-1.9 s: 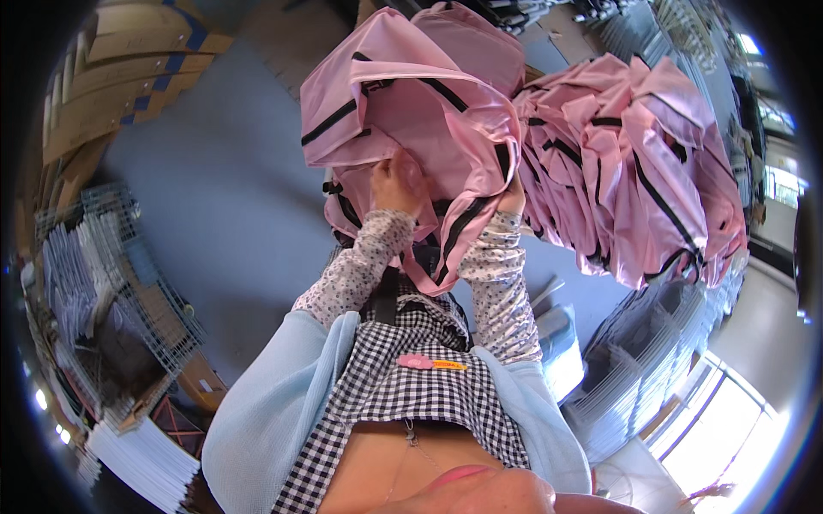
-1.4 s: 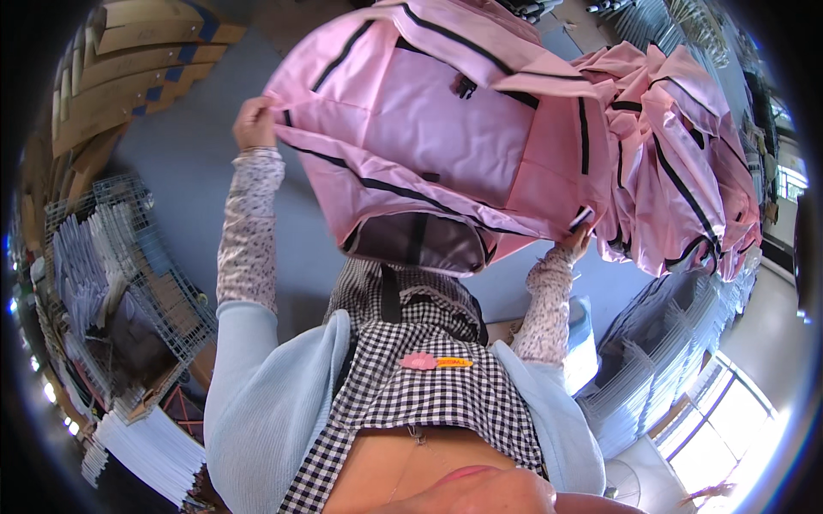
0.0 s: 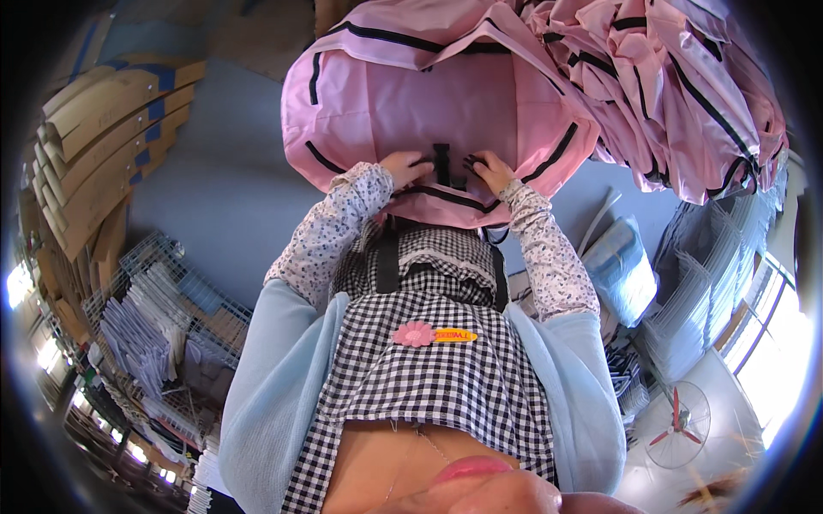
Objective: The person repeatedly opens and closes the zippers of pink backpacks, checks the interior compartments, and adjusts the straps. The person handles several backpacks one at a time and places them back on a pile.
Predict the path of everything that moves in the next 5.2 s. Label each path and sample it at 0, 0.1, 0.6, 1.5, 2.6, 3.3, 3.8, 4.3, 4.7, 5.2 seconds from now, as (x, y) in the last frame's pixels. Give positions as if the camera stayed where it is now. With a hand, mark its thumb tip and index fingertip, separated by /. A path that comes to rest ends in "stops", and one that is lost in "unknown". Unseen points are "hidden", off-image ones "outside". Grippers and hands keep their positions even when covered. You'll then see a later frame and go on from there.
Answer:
pink fabric bag with black straps and mesh panel: (437, 113) (436, 118) (437, 122) (434, 111) (420, 113) (422, 118) (418, 110) (411, 118) (415, 124) (409, 132)
left hand: (430, 168)/(424, 173) (444, 171)/(435, 175) (448, 178)/(440, 179) (462, 159)/(470, 137) (383, 52)/(385, 35) (385, 53)/(387, 34) (393, 61)/(392, 40) (427, 202)/(417, 200) (472, 192)/(469, 202) (449, 182)/(455, 188)
right hand: (473, 163)/(473, 155) (466, 169)/(459, 160) (464, 173)/(455, 166) (481, 129)/(479, 116) (445, 45)/(442, 34) (430, 59)/(426, 53) (427, 53)/(426, 47) (404, 52)/(406, 46) (391, 48)/(394, 41) (428, 126)/(424, 129)

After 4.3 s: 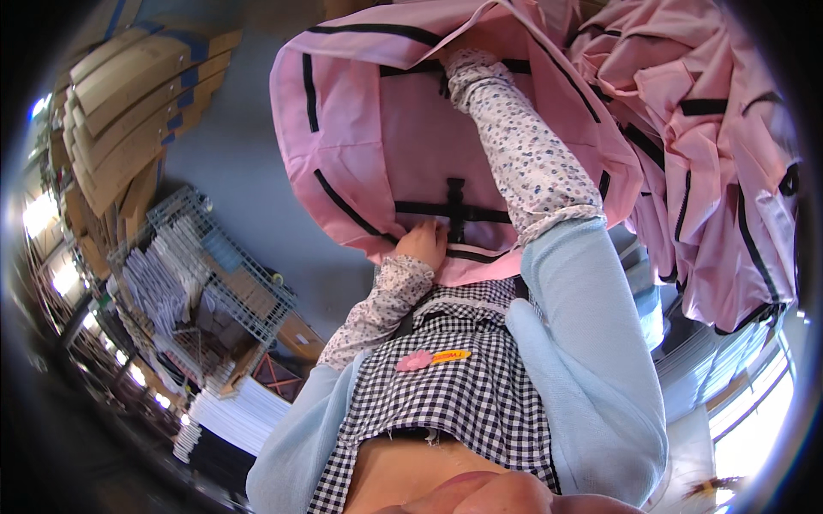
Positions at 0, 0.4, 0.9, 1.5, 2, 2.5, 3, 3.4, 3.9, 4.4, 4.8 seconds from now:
pink fabric bag with black straps and mesh panel: (444, 141) (449, 144) (440, 154) (447, 156) (446, 144) (442, 164) (440, 506) (471, 179) (480, 141) (501, 159) (505, 170)
left hand: (446, 230)/(437, 225) (495, 225)/(491, 231) (471, 219)/(476, 224) (470, 199)/(473, 202) (426, 252)/(428, 215) (395, 274)/(393, 272) unknown
right hand: (446, 65)/(452, 55) (434, 56)/(440, 46) (463, 148)/(459, 149) (469, 163)/(465, 162) (523, 262)/(526, 217) (526, 265)/(523, 260) outside/(649, 498) (626, 45)/(637, 30) (558, 170)/(553, 153) (565, 194)/(563, 180) (520, 185)/(541, 169)

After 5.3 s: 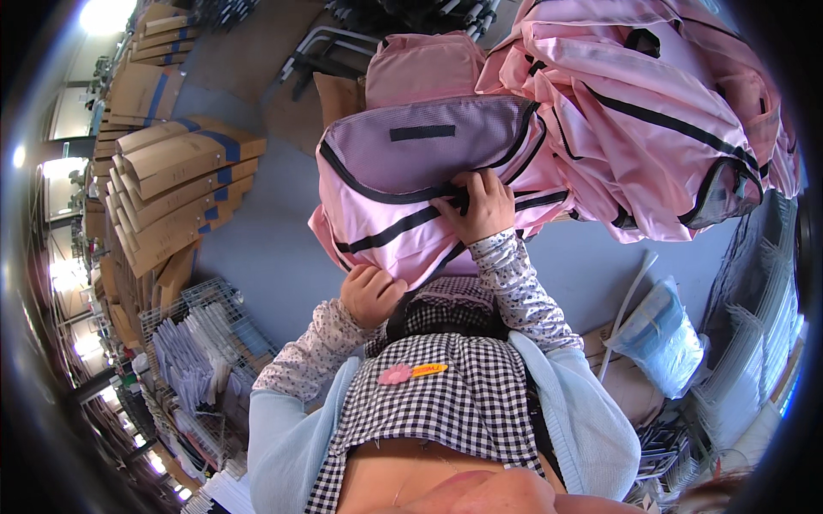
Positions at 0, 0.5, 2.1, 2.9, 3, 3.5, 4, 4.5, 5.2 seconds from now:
pink fabric bag with black straps and mesh panel: (427, 190) (426, 192) (380, 226) (384, 219) (353, 217) (369, 220) (391, 213) (380, 222) (383, 223)
left hand: (396, 291)/(400, 284) (399, 295)/(400, 288) (474, 235)/(468, 210) (465, 258)/(447, 228) (456, 233)/(436, 188) (482, 232)/(476, 212) (387, 251)/(380, 251) (422, 287)/(407, 283) (409, 287)/(395, 289)
right hand: (442, 199)/(460, 184) (448, 206)/(452, 190) (494, 222)/(491, 211) (526, 158)/(516, 147) (520, 179)/(515, 167) (494, 228)/(492, 202) (490, 205)/(485, 203) (441, 272)/(433, 241) (442, 267)/(433, 256)

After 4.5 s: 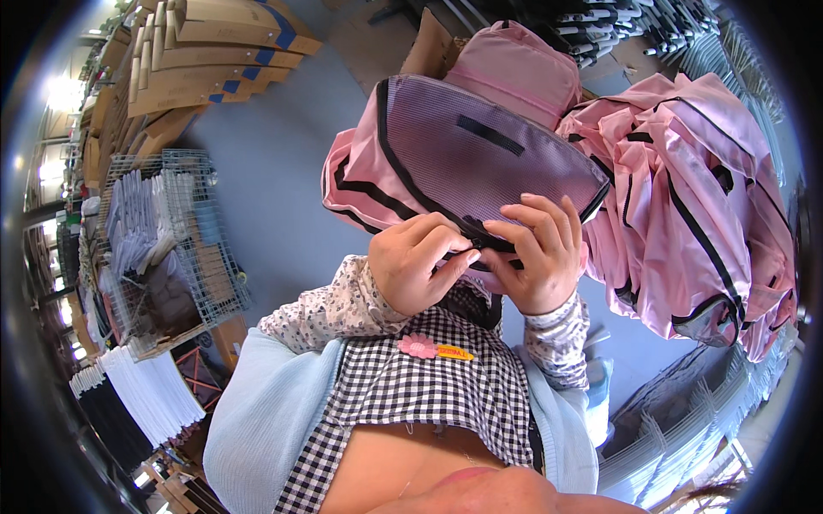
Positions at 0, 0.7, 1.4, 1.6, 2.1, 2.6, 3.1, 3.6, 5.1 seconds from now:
pink fabric bag with black straps and mesh panel: (463, 173) (455, 175) (462, 176) (456, 182) (459, 172) (467, 171) (461, 172) (471, 177) (413, 235)
left hand: (469, 255)/(460, 243) (447, 247)/(434, 243) (456, 254)/(448, 246) (449, 226)/(448, 215) (433, 236)/(434, 214) (437, 233)/(445, 232) (438, 227)/(434, 216) (378, 101)/(372, 89) (405, 135)/(464, 119)
right hand: (489, 250)/(503, 219) (481, 245)/(485, 231) (493, 234)/(503, 225) (479, 245)/(487, 236) (487, 227)/(499, 219) (499, 223)/(509, 215) (495, 237)/(502, 227) (526, 238)/(533, 231) (486, 318)/(466, 267)

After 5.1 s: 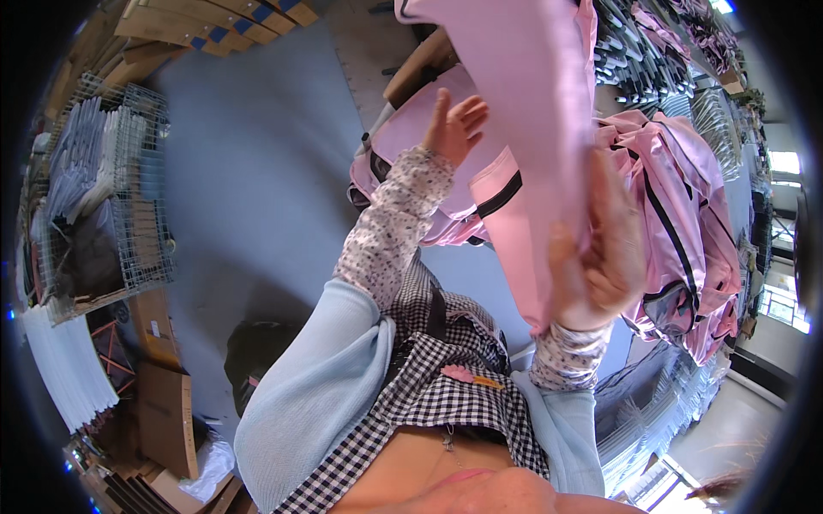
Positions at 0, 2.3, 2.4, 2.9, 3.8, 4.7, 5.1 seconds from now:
pink fabric bag with black straps and mesh panel: (527, 128) (417, 181) (412, 190) (421, 175) (422, 181) (430, 152) (596, 157)
left hand: (436, 91)/(483, 97) (367, 224)/(377, 223) (347, 187)/(356, 184) (398, 146)/(415, 146) (329, 134)/(343, 138) (235, 48)/(240, 38) outside
right hand: (573, 222)/(591, 152) (430, 282)/(446, 272) (480, 254)/(474, 253) (468, 177)/(460, 178) (530, 226)/(540, 221) (614, 238)/(614, 224) unknown

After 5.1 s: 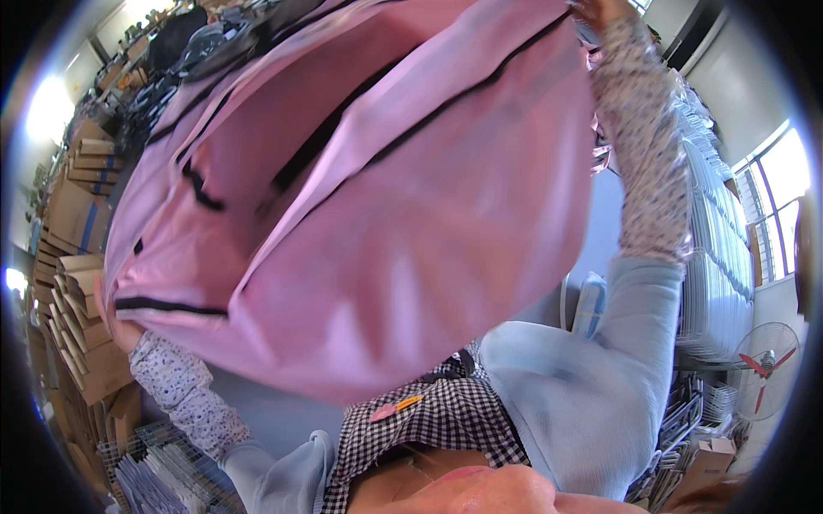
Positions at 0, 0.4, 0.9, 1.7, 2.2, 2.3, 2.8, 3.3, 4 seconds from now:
pink fabric bag with black straps and mesh panel: (360, 193) (498, 94) (466, 131) (447, 142) (447, 142) (447, 142) (447, 142) hidden hidden
left hand: (109, 294)/(101, 277) (357, 82)/(353, 78) (413, 154)/(381, 139) (339, 463)/(333, 458) (231, 411)/(235, 411) (215, 392)/(219, 393) (141, 313)/(148, 312) (138, 313)/(142, 320) (113, 249)/(117, 254)
right hand: outside (567, 23)/(583, 18) (501, 91)/(499, 80) (364, 412)/(357, 410) (237, 398)/(236, 399) (219, 381)/(218, 382) (185, 294)/(191, 292) (207, 256)/(213, 258) (125, 154)/(128, 154)

